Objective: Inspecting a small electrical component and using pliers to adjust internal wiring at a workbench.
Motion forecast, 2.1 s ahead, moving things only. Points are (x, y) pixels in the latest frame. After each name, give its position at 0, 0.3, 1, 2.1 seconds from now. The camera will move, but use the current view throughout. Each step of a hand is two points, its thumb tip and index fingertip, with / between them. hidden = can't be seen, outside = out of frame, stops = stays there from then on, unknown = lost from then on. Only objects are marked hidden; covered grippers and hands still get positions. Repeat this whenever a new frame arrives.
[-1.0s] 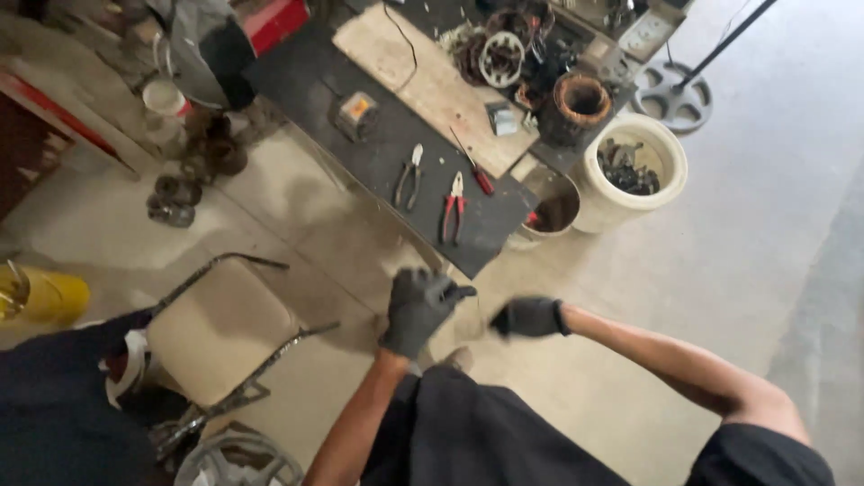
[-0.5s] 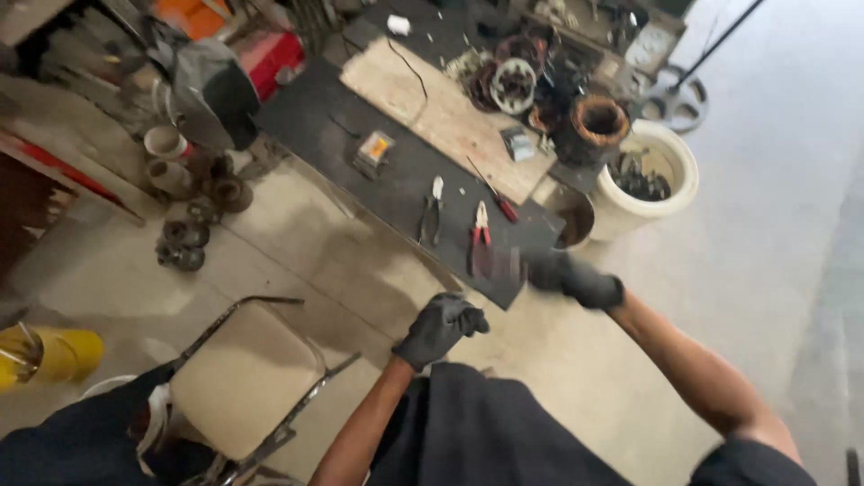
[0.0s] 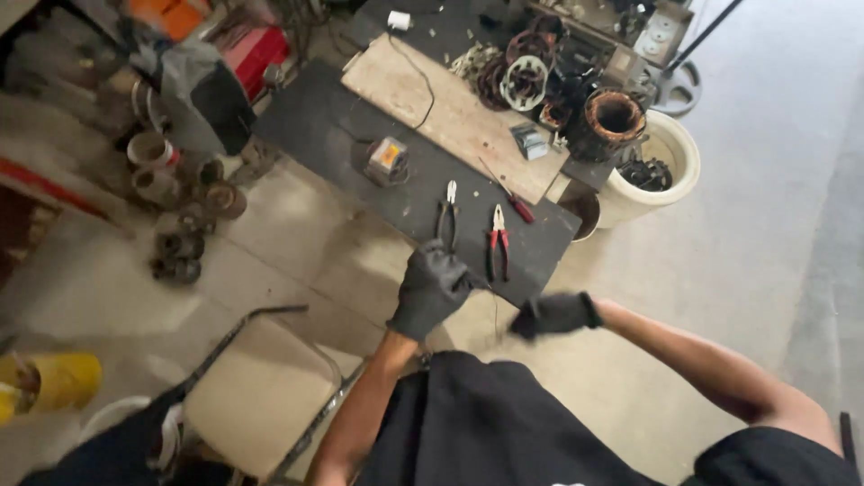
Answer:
thin copper wire bundle: (499, 340) (491, 344) (452, 337) (508, 203)
small dark electrical component: (471, 281) (461, 279) (449, 257) (485, 161)
left hand: (472, 282)/(466, 291) (461, 277)/(458, 276) (452, 257)/(455, 264) (483, 168)/(489, 161)
right hand: (530, 326)/(521, 331) (508, 322)/(511, 329) (499, 300)/(486, 295) (519, 180)/(510, 192)

